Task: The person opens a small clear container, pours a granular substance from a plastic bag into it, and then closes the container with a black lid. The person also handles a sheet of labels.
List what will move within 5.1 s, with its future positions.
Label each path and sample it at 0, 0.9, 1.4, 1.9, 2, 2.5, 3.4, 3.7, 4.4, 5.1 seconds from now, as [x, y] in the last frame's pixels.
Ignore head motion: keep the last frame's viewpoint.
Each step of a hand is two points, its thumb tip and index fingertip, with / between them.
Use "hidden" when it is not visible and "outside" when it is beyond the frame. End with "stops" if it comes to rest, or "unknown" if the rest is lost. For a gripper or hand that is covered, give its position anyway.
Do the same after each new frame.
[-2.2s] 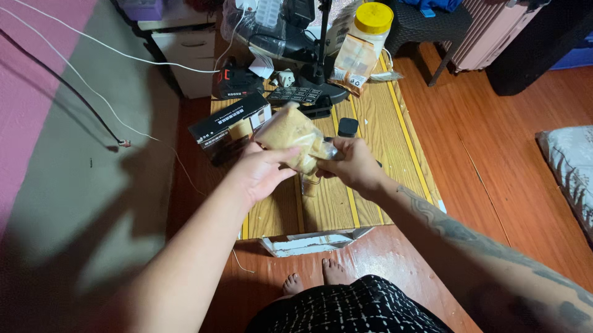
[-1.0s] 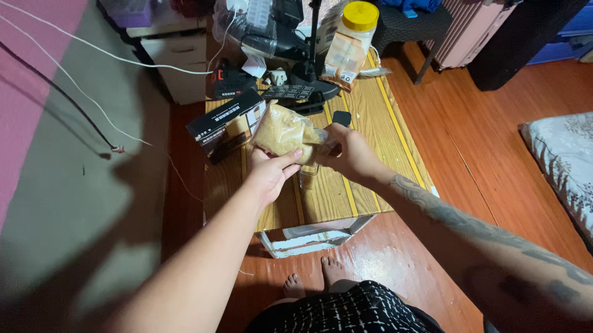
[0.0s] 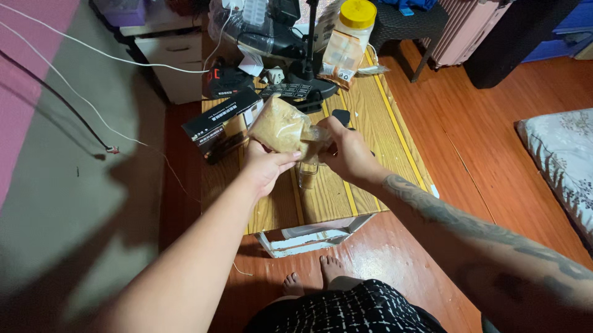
left hand: [297, 155]/[280, 130] [297, 152]/[281, 130] [297, 153]/[282, 131] [309, 157]/[286, 132] [308, 155]/[285, 131] [301, 150]/[283, 128] [303, 150]/[281, 122] [300, 150]/[279, 125] [300, 154]/[283, 127] [296, 159]/[280, 131]
right hand: [320, 156]/[320, 129] [315, 160]/[321, 115] [320, 157]/[310, 119] [311, 161]/[310, 121] [312, 161]/[312, 119] [315, 156]/[312, 118] [314, 153]/[305, 121] [315, 151]/[315, 119] [319, 153]/[323, 145] [315, 151]/[315, 145]

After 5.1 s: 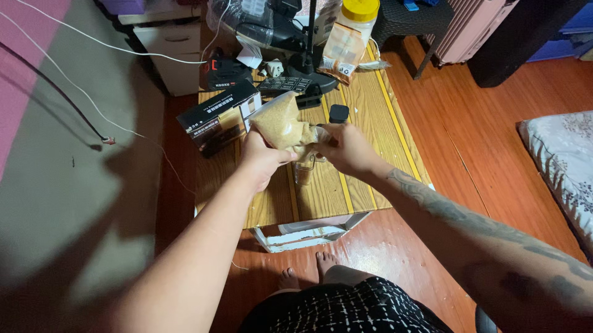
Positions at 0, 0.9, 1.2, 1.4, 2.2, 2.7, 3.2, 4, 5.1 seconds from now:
clear plastic bag of tan granules: [282, 124] [276, 101] [272, 91] [276, 89] [268, 78] [272, 73] [276, 69] [278, 47] [275, 36]
small clear container: [303, 170] [300, 157] [306, 157] [309, 157] [312, 155] [315, 153] [317, 152] [322, 136] [319, 126]
left hand: [295, 155]/[279, 126] [296, 130]/[273, 99] [302, 123]/[277, 90] [304, 117]/[274, 84] [301, 105]/[267, 73] [301, 94]/[271, 69] [306, 95]/[281, 66] [312, 88]/[279, 42] [313, 83]/[266, 22]
right hand: [314, 148]/[314, 141] [304, 157]/[305, 116] [311, 157]/[313, 100] [316, 155]/[318, 100] [314, 145]/[320, 96] [318, 139]/[325, 92] [321, 139]/[326, 94] [328, 125]/[332, 74] [326, 116]/[326, 70]

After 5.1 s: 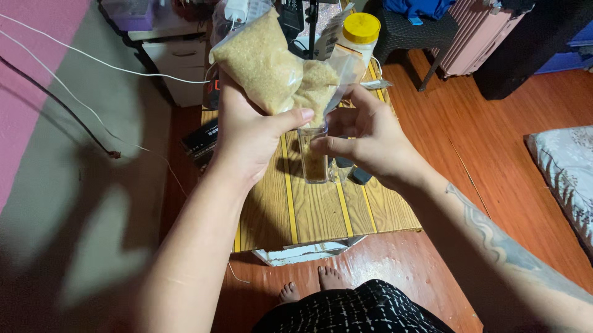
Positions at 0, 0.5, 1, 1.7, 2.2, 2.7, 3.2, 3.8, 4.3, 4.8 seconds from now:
clear plastic bag of tan granules: [272, 69] [275, 71] [272, 74] [275, 92] [275, 88] [278, 73] [274, 68] [272, 74] [273, 76] [284, 70]
small clear container: [314, 155] [314, 157] [311, 161] [315, 169] [316, 170] [318, 164] stops
left hand: [308, 113]/[264, 56] [308, 112]/[266, 56] [306, 112]/[258, 59] [311, 120]/[264, 84] [317, 126]/[270, 76] [309, 106]/[267, 63] [313, 99]/[268, 61] [311, 104]/[270, 64] [312, 117]/[260, 61] [306, 104]/[270, 57]
right hand: [322, 144]/[322, 100] [319, 148]/[320, 93] [320, 151]/[319, 99] [322, 160]/[324, 106] [324, 154]/[324, 110] [326, 149]/[325, 105] stops

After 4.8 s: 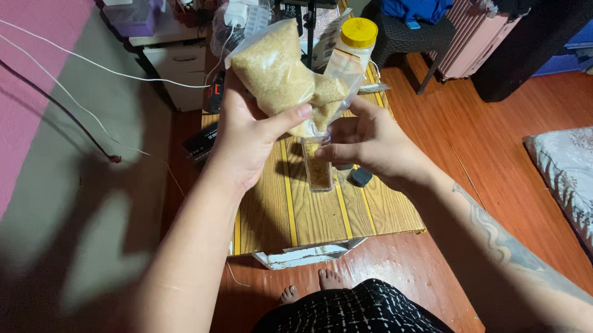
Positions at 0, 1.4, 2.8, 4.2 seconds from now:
clear plastic bag of tan granules: [283, 76] [281, 89] [272, 81] [264, 80]
left hand: [304, 109]/[269, 63] [282, 80]/[281, 64] [300, 103]/[282, 72] [297, 106]/[277, 81]
right hand: [324, 153]/[320, 109] [320, 159]/[314, 120] [316, 161]/[313, 124] [319, 154]/[315, 120]

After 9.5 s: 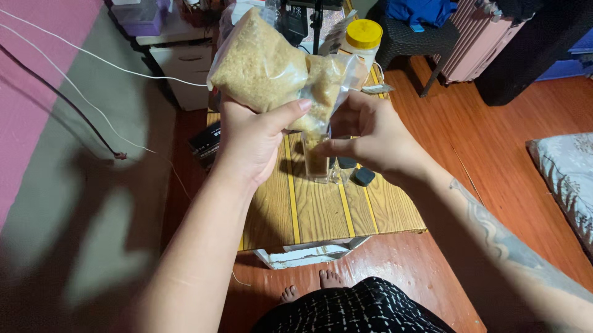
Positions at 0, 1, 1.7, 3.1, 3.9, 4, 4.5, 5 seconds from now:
clear plastic bag of tan granules: [272, 71] [272, 71] [282, 75] [286, 82] [282, 87] [282, 89] [277, 91] [275, 81]
small clear container: [316, 154] [313, 159] [312, 164] stops
left hand: [305, 104]/[284, 65] [307, 115]/[225, 36] [315, 112]/[258, 40] [281, 80]/[278, 54] [273, 75]/[268, 54] [277, 82]/[269, 58] [300, 125]/[286, 79] [297, 114]/[285, 77]
right hand: [323, 147]/[317, 112] [323, 144]/[328, 126] [323, 153]/[316, 127] [323, 155]/[316, 129] [322, 156]/[314, 131] [322, 155]/[314, 130] [323, 155]/[313, 124] [325, 152]/[319, 130]

